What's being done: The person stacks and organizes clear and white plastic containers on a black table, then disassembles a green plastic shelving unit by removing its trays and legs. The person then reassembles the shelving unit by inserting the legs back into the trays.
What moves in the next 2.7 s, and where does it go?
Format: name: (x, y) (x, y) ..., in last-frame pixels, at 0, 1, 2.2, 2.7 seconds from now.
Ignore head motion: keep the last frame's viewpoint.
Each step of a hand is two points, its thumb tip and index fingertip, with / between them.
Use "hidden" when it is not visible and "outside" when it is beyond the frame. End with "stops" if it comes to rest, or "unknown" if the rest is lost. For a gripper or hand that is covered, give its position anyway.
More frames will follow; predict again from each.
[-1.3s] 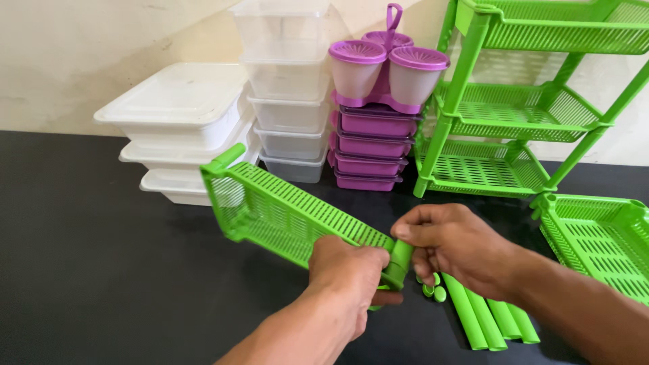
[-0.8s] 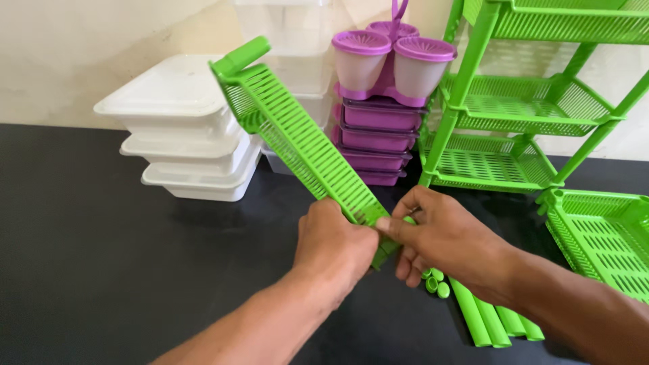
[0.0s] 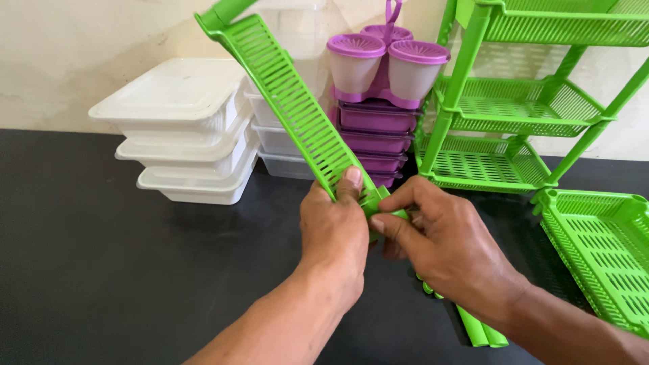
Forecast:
green slotted plastic tray: (296, 117) (326, 130) (355, 222) (357, 190)
short green plastic leg: (393, 218) (494, 265) (501, 266) (501, 266)
left hand: (353, 175)/(362, 180) (365, 197)/(373, 200) (375, 111)/(386, 137) (379, 104)/(384, 139)
right hand: (382, 221)/(390, 217) (488, 273)/(500, 263) (407, 145)/(397, 129) (391, 160)/(388, 152)

